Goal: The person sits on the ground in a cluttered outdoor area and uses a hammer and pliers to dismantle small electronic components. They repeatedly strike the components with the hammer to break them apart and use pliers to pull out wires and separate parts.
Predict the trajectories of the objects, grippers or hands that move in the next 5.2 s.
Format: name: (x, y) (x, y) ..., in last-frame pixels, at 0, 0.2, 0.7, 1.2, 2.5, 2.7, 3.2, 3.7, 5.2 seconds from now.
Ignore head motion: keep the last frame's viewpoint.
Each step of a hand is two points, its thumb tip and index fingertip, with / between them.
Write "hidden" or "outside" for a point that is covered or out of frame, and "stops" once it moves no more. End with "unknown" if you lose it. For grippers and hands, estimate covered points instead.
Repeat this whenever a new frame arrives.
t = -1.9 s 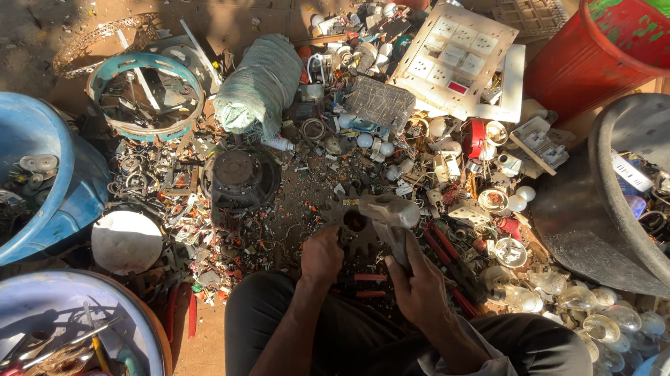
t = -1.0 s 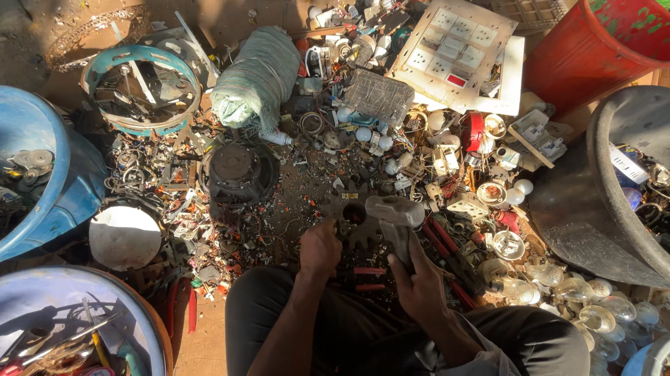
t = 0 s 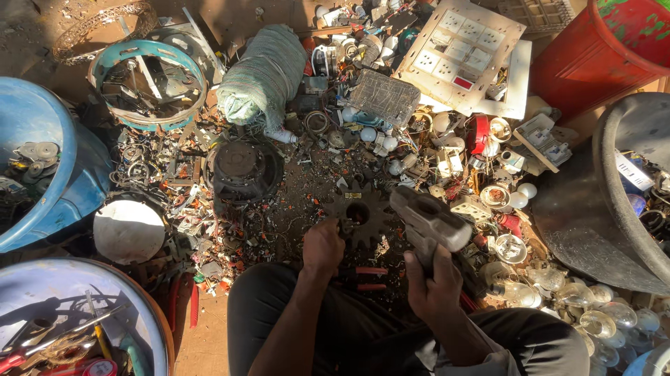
steel-headed hammer: (428, 236) (378, 241) (383, 238) (413, 258) (428, 278) stops
pliers with red and black handles: (366, 278) (366, 278) (366, 278) (366, 278) (362, 272) (360, 271) (367, 270) (373, 271) (376, 264)
small dark metal electrical component: (338, 221) (337, 223) (340, 222) (332, 222) (305, 216) (317, 216) (331, 217) (337, 225) (345, 231)
left hand: (335, 232)/(335, 225) (335, 235)/(334, 227) (337, 235)/(337, 229) (335, 225)/(334, 218) (303, 215)/(314, 208) (321, 221)/(328, 213) (333, 221)/(338, 214) (334, 214)/(338, 242) (338, 218)/(350, 220)
right hand: (407, 261)/(421, 239) (389, 254)/(400, 227) (395, 264)/(404, 246) (401, 249)/(401, 250) (356, 299)/(357, 287) (353, 299)/(357, 292) (363, 293)/(366, 273) (370, 294)/(375, 278) (374, 282)/(384, 271)

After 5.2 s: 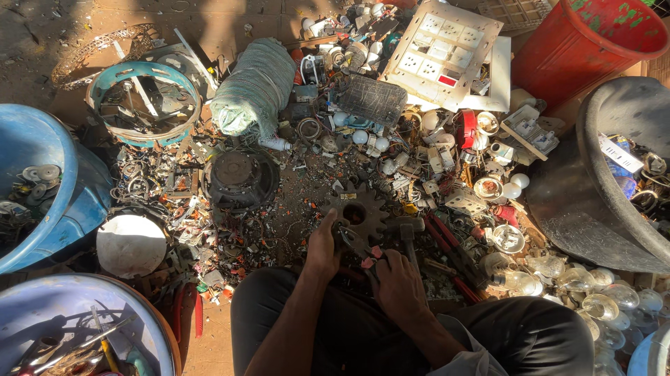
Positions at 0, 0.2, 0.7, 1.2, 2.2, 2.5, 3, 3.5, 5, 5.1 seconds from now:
pliers with red and black handles: (371, 258) (367, 263) (365, 269) (369, 270) (382, 256) (378, 260) (380, 263) (378, 221) (379, 267) (379, 267)
small dark metal electrical component: (339, 229) (339, 228) (338, 234) (342, 235) (345, 243) (344, 243) (345, 239) (341, 236) (349, 230) (349, 232)
left hand: (332, 216)/(344, 218) (333, 215)/(334, 229) (329, 219)/(342, 224) (334, 220)/(345, 228) (341, 230)/(350, 236) (341, 227)/(347, 236) (348, 224)/(349, 234) (334, 224)/(342, 228) (343, 213)/(348, 216) (344, 213)/(349, 222)
right hand: (370, 275)/(379, 264) (359, 281)/(372, 270) (357, 293)/(358, 273) (363, 296)/(367, 277) (404, 276)/(384, 246) (398, 279)/(379, 250) (392, 282)/(389, 253) (391, 219)/(386, 207) (376, 289)/(385, 256) (375, 288)/(386, 255)

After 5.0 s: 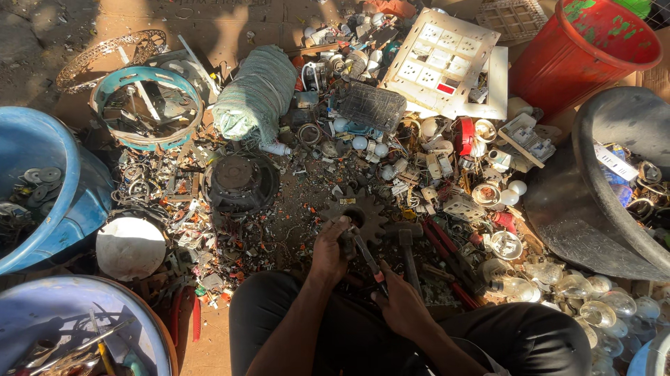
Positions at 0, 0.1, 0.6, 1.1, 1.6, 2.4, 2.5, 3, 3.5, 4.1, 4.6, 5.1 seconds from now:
pliers with red and black handles: (378, 274) (377, 273) (369, 277) (369, 272) (409, 257) (370, 299) (376, 298) (381, 296) stops
small dark metal electrical component: (348, 236) (347, 238) (344, 236) (339, 237) (346, 238) (348, 245) (343, 244) (362, 261) (364, 265) (356, 273) (412, 282) hidden
left hand: (342, 219)/(347, 222) (343, 219)/(347, 228) (340, 223)/(349, 236) (337, 228)/(341, 244) (328, 225)/(343, 228) (335, 229)/(350, 232) (326, 231)/(340, 227) (342, 249)/(367, 250) (345, 256)/(363, 251) (348, 265)/(358, 253) (389, 262)/(387, 243) (331, 240)/(328, 233)
right hand: (374, 296)/(384, 262) (373, 294)/(384, 261) (366, 298)/(371, 262) (377, 283)/(376, 256) (407, 276)/(411, 241) (375, 330)/(378, 284) (385, 333)/(383, 290) (390, 303)/(390, 291) (465, 290)/(435, 295) outside (428, 284)/(422, 277) (562, 146)/(561, 143)

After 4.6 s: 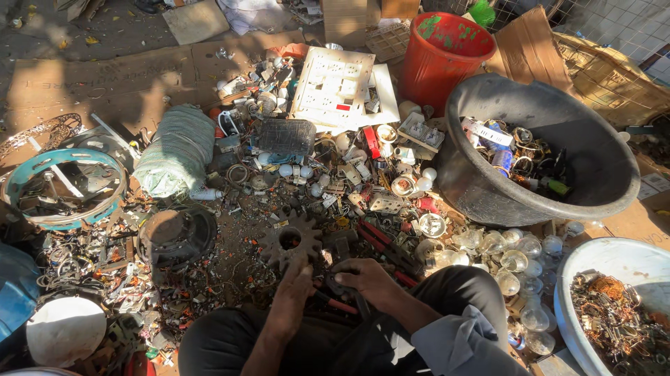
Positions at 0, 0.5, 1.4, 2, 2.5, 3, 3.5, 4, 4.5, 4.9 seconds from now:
steel-headed hammer: (345, 261) (345, 261) (345, 261) (345, 261) (345, 261) (341, 267) (335, 275) (329, 276) (297, 272) (299, 283)
small white rotary switch with metal shaft: hidden hidden hidden (353, 200) (309, 265) (305, 269) (279, 260) (271, 265) (261, 255) (278, 250)
left hand: (304, 269)/(303, 254) (259, 267)/(258, 262) (260, 269)/(260, 268) (265, 266)/(267, 268) (290, 272)/(290, 255) (293, 277)/(294, 273) (272, 272)/(275, 272) (265, 274)/(269, 277) (254, 269)/(261, 267) (272, 269)/(279, 268)
right hand: (339, 277)/(336, 274) (408, 136)/(408, 134) (312, 185)/(303, 179) (339, 217)/(349, 210) (320, 268)/(311, 259) (311, 272)/(305, 265) (335, 269)/(345, 255) (335, 279)/(338, 284) (317, 281)/(318, 284) (319, 287)/(329, 276)

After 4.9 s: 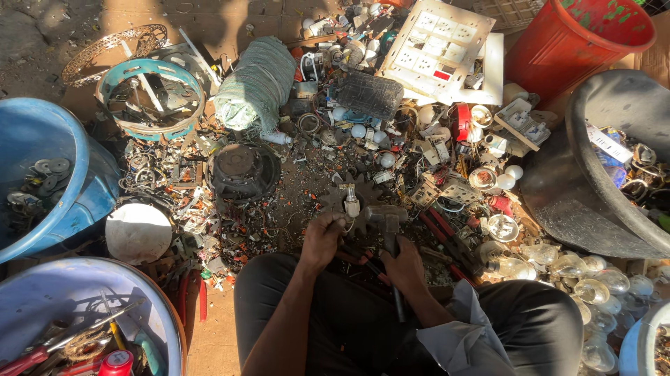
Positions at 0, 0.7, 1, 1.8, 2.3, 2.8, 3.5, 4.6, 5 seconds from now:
steel-headed hammer: (390, 247) (418, 228) stops
small white rotary switch with metal shaft: (352, 204) (365, 238) (370, 236) (363, 229) (350, 224) (356, 219) (335, 217) (353, 208) (343, 210)
left hand: (343, 221)/(349, 222) (360, 230)/(364, 231) (360, 229)/(368, 230) (348, 219)/(358, 224) (350, 220)/(345, 212) (351, 227)/(355, 216) (327, 215)/(331, 218) (348, 223)/(346, 221) (334, 215)/(333, 215)
right hand: (383, 251)/(395, 244) (371, 240)/(367, 237) (383, 230)/(368, 235) (372, 242)/(373, 226) (368, 241)/(368, 239) (355, 255)/(356, 245) (374, 274)/(385, 274) (394, 280)/(377, 263) (388, 285)/(373, 272)

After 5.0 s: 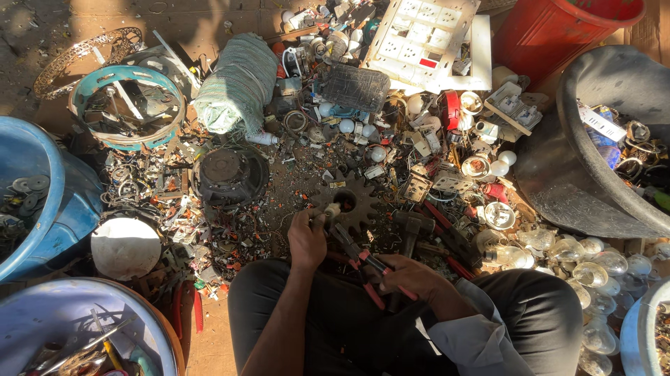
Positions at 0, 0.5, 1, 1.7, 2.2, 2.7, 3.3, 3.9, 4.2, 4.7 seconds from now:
pliers with red and black handles: (362, 262) (367, 242) (372, 237) (365, 234) (356, 230) (360, 229) (359, 231) (357, 238) (353, 242) (353, 247)
small white rotary switch with metal shaft: (332, 211) (332, 214) (334, 213) (329, 213) (315, 214) (328, 212) (326, 217) (315, 217) stops
left hand: (323, 216)/(322, 216) (320, 218)/(321, 218) (325, 218)/(324, 218) (331, 224)/(332, 221) (319, 221)/(316, 222) (321, 222)/(323, 217) (321, 221)/(324, 216) (324, 222)/(319, 215) (309, 208)/(319, 227) (318, 211)/(325, 224)
right hand: (383, 285)/(367, 272) (384, 268)/(366, 239) (383, 252)/(376, 231) (376, 249)/(370, 228) (369, 242)/(359, 223) (376, 240)/(363, 223) (376, 244)/(370, 223) (370, 261)/(369, 232) (354, 264)/(359, 248) (355, 275)/(353, 260)

